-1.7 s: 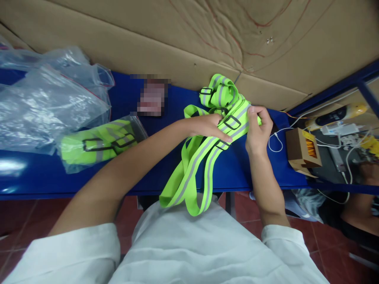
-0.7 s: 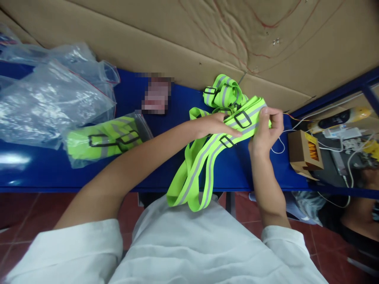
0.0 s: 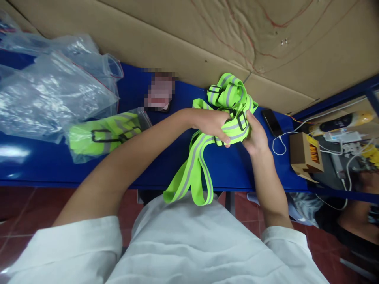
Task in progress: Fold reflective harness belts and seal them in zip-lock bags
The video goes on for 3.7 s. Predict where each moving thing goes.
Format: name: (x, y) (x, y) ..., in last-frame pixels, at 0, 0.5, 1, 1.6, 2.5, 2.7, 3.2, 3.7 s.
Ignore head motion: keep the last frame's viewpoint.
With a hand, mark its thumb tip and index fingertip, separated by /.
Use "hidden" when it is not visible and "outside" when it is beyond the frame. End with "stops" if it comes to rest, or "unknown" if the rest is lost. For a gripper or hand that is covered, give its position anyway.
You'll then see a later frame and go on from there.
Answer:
neon green reflective harness belt: (220, 137) (222, 141) (218, 142) (218, 139) (226, 127) (224, 136) (220, 137) (217, 138)
left hand: (229, 147)/(233, 143) (239, 144)/(239, 139) (233, 146)/(235, 140) (232, 144)/(234, 138) (221, 141)/(219, 142) (222, 148)/(221, 152) (229, 142)/(226, 145) (226, 146)/(223, 147)
right hand: (246, 110)/(239, 112) (251, 115)/(232, 115) (230, 125)/(225, 120) (228, 126)/(224, 123) (254, 114)/(233, 116) (242, 119)/(223, 123) (240, 120)/(229, 115) (226, 127)/(224, 127)

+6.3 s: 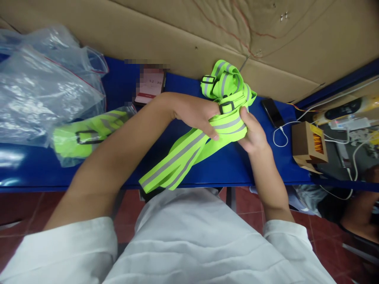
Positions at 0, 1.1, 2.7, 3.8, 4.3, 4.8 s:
neon green reflective harness belt: (221, 128) (217, 132) (218, 125) (235, 119) (229, 115) (222, 118)
left hand: (218, 141)/(224, 136) (221, 133)/(218, 128) (228, 125)/(220, 122) (220, 127)/(220, 131) (222, 128)/(236, 97) (232, 110)/(234, 91)
right hand: (241, 107)/(222, 109) (215, 122)/(229, 95) (232, 113)/(235, 98) (262, 100)/(231, 98) (246, 105)/(233, 103) (238, 108)/(229, 106)

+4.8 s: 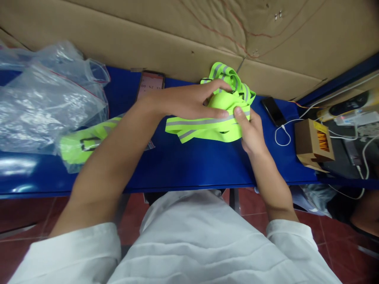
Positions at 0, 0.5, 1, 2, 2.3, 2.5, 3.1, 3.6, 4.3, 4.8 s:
neon green reflective harness belt: (220, 120) (221, 119) (217, 124) (229, 115) (229, 123) (220, 128) (205, 133) (207, 138) (207, 146) (200, 141)
left hand: (229, 112)/(231, 92) (224, 105)/(225, 101) (216, 104)/(220, 104) (231, 124)/(220, 117) (229, 146)/(229, 134) (221, 149)/(218, 140) (199, 151)/(196, 145) (204, 157)/(207, 151) (205, 168)/(205, 156) (204, 137)/(203, 129)
right hand: (235, 110)/(227, 107) (234, 106)/(225, 104) (232, 106)/(221, 105) (236, 112)/(243, 97) (240, 109)/(244, 96) (229, 116)/(234, 102) (212, 125)/(214, 114) (219, 122)/(206, 117) (214, 126)/(212, 110) (210, 130)/(213, 111)

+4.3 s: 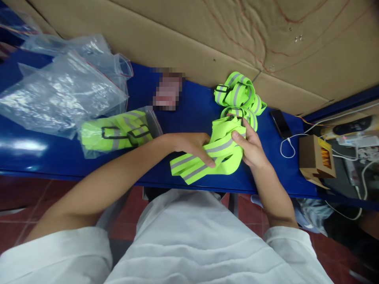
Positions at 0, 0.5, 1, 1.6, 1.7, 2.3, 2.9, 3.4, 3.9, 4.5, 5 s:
neon green reflective harness belt: (219, 148) (212, 143) (215, 139) (210, 139) (209, 139) (213, 139) (213, 137) (214, 137) (214, 140) (213, 141) (209, 144)
left hand: (215, 169)/(214, 158) (219, 139)/(216, 132) (219, 145)/(213, 140) (223, 142)/(222, 138) (223, 138)/(222, 134) (212, 146)/(213, 140) (215, 146)/(212, 145) (221, 127)/(218, 124) (217, 143)/(219, 138) (217, 146)/(206, 144) (211, 134)/(217, 111)
right hand: (231, 130)/(228, 115) (223, 134)/(227, 116) (215, 141)/(220, 117) (220, 148)/(222, 114) (220, 147)/(222, 115) (223, 151)/(223, 113) (234, 131)/(231, 108) (231, 133)/(236, 114) (232, 130)/(236, 113) (229, 132)/(233, 119) (225, 135)/(228, 120)

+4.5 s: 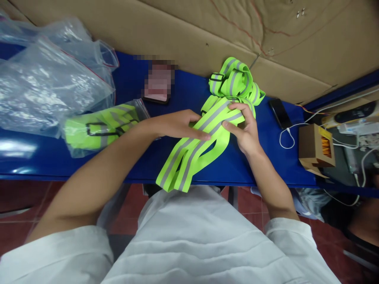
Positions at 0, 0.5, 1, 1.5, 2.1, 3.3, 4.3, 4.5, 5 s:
neon green reflective harness belt: (208, 134) (204, 138) (199, 145) (208, 143) (211, 136) (210, 138) (221, 120) (220, 127) (225, 125)
left hand: (212, 140)/(202, 138) (205, 127)/(211, 101) (206, 126)/(211, 110) (209, 129)/(216, 108) (205, 118)/(207, 103) (208, 126)/(212, 107) (206, 132)/(215, 95) (208, 140)/(222, 107) (203, 128)/(220, 126)
right hand: (224, 123)/(229, 110) (220, 128)/(224, 112) (206, 142)/(209, 111) (215, 134)/(220, 114) (203, 138)/(217, 108) (197, 149)/(211, 111) (231, 120)/(228, 105) (227, 126)/(223, 102) (226, 126)/(219, 109)

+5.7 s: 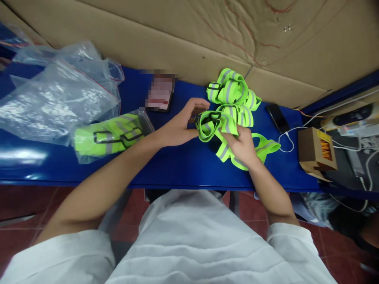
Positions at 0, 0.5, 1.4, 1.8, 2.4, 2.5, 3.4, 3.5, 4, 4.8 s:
neon green reflective harness belt: (225, 129) (231, 132) (227, 131) (212, 135) (219, 139) (218, 139) (220, 146) stops
left hand: (207, 132)/(210, 106) (207, 132)/(212, 113) (205, 137)/(211, 113) (196, 125)/(199, 99) (211, 131)/(209, 109) (209, 130)/(207, 110) (212, 140)/(214, 119) (213, 139)/(215, 119) (206, 140)/(214, 130) (206, 141)/(211, 131)
right hand: (222, 131)/(221, 134) (251, 129)/(239, 127) (236, 124)/(241, 105) (211, 141)/(209, 121) (216, 131)/(224, 134) (224, 127)/(227, 133) (209, 152)/(207, 124) (210, 151)/(208, 124) (212, 144)/(216, 120) (211, 144)/(214, 122)

